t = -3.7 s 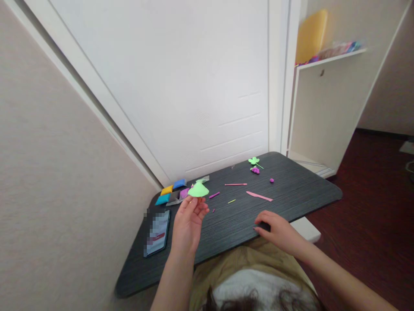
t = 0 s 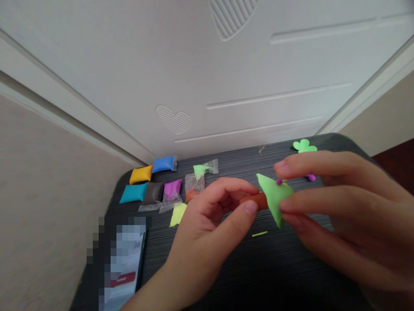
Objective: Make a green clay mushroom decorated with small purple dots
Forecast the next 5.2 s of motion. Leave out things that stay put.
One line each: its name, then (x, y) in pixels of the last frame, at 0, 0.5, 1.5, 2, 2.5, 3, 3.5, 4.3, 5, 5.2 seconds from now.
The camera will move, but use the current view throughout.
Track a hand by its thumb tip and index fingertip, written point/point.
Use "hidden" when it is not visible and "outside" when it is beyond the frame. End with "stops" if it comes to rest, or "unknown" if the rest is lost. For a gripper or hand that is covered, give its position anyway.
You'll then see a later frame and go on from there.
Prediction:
green clay mushroom with brown stem: (271, 199) (268, 188) (266, 184) (267, 185) (264, 187) (263, 188) (269, 192) (267, 192) (254, 209) (248, 215)
left hand: (255, 206)/(261, 193) (254, 202)/(255, 186) (254, 204)/(254, 188) (249, 196)/(253, 185) (243, 194)/(247, 180) (247, 194)/(250, 178) (248, 197)/(250, 183) (243, 190)/(255, 182) (237, 198)/(242, 183) (235, 201)/(244, 187)
right hand: (298, 215)/(286, 210) (278, 217)/(282, 198) (279, 208)/(277, 190) (292, 211)/(290, 173) (283, 199)/(276, 168) (283, 194)/(279, 170) (294, 190)/(289, 177) (290, 196)/(291, 179) (289, 193)/(262, 176) (284, 208)/(263, 197)

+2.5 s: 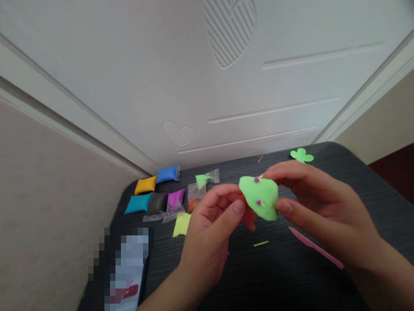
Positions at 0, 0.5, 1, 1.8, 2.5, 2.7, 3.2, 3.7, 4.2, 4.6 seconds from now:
green clay mushroom with brown stem: (259, 197) (259, 198) (264, 201) (262, 202) (251, 217) (246, 222) (253, 220) (248, 222) (246, 224) (246, 226)
left hand: (242, 203)/(245, 190) (245, 203)/(247, 188) (246, 206)/(248, 193) (242, 200)/(252, 192) (236, 207)/(240, 194) (234, 210)/(242, 197) (224, 207)/(236, 210) (234, 217)/(238, 220) (236, 216)/(239, 221) (238, 217)/(241, 217)
right hand: (277, 207)/(268, 180) (277, 203)/(271, 182) (285, 199)/(279, 188) (283, 205)/(280, 190) (279, 202)/(257, 187) (276, 215)/(258, 206) (275, 215)/(268, 217) (262, 215)/(261, 217) (261, 220)/(260, 223) (260, 223)/(256, 229)

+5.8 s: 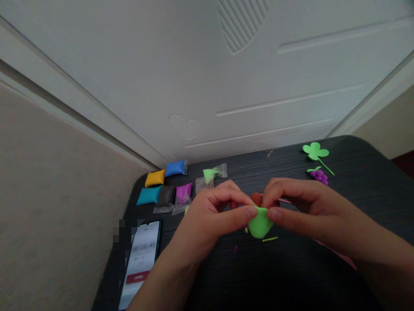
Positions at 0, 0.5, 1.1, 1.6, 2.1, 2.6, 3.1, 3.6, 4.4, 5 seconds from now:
green clay mushroom with brown stem: (260, 219) (257, 206) (260, 201) (262, 205) (267, 206) (266, 204) (267, 206) (270, 210) stops
left hand: (256, 211)/(257, 213) (249, 199)/(252, 202) (248, 199)/(250, 201) (252, 205)/(255, 200) (259, 206)/(263, 206) (254, 202)/(255, 200) (254, 203)/(258, 201) (254, 217)/(269, 202) (262, 217)/(268, 208) (261, 215)/(269, 200)
right hand: (271, 217)/(266, 221) (271, 204)/(265, 208) (275, 198)/(265, 198) (276, 205)/(272, 209) (276, 212)/(273, 209) (278, 211)/(277, 209) (279, 209)/(279, 209) (281, 215)/(275, 212) (279, 214)/(274, 213) (276, 211)/(273, 212)

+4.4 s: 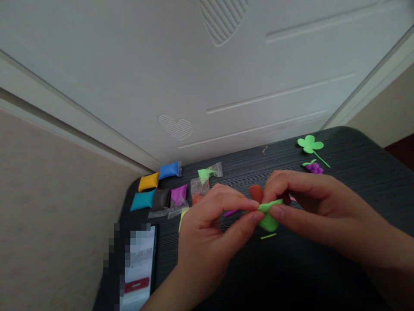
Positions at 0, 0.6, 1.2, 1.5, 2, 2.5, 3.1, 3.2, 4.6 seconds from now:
left hand: (256, 219)/(261, 210) (255, 217)/(261, 201) (252, 214)/(257, 209) (252, 215)/(255, 204) (257, 219)/(256, 211) (258, 219)/(259, 211) (254, 219)/(255, 216) (254, 218)/(259, 213) (255, 218)/(257, 219)
right hand: (273, 216)/(267, 215) (270, 213)/(266, 214) (271, 218)/(267, 216) (268, 216)/(264, 215) (271, 221)/(265, 216) (271, 218)/(263, 213) (274, 203)/(275, 210) (274, 203)/(275, 210) (270, 213)/(271, 218)

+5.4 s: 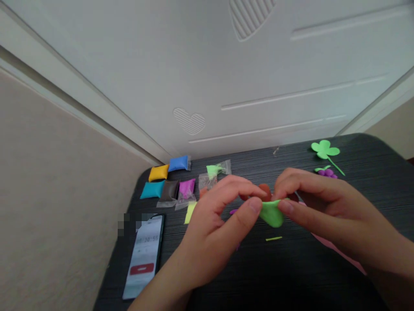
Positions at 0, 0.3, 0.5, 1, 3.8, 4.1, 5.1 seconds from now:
green clay mushroom with brown stem: (270, 209) (272, 210) (272, 214) (271, 219) (298, 221) (282, 220) (273, 209)
left hand: (260, 203)/(270, 203) (261, 206)/(269, 207) (262, 211)/(268, 213) (265, 224)/(268, 219) (257, 220)/(261, 202) (247, 215)/(249, 196) (253, 208)/(255, 191)
right hand: (282, 212)/(280, 212) (285, 216)/(282, 215) (282, 217)/(279, 217) (282, 227)/(275, 223) unknown

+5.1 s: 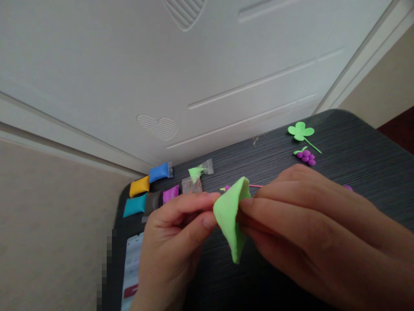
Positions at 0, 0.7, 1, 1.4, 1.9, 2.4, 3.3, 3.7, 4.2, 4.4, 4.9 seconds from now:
green clay mushroom with brown stem: (233, 216) (235, 212) (241, 211) (243, 210) (243, 208) (245, 207) (237, 202) (229, 202) (238, 211) (243, 210) (238, 206)
left hand: (218, 216)/(214, 199) (216, 214)/(215, 197) (214, 211)/(216, 197) (214, 211)/(217, 196) (218, 213)/(221, 192) (223, 210)/(223, 195) (214, 207)/(214, 191) (204, 204)/(204, 191) (224, 213)/(215, 192) (227, 214)/(219, 192) (220, 210)/(215, 191)
right hand: (252, 241)/(244, 232) (251, 237)/(247, 228) (255, 226)/(244, 213) (250, 224)/(247, 219) (258, 224)/(242, 209) (255, 216)/(242, 203) (257, 215)/(247, 198) (254, 213)/(243, 204) (257, 224)/(243, 202) (255, 221)/(245, 206) (255, 220)/(243, 200)

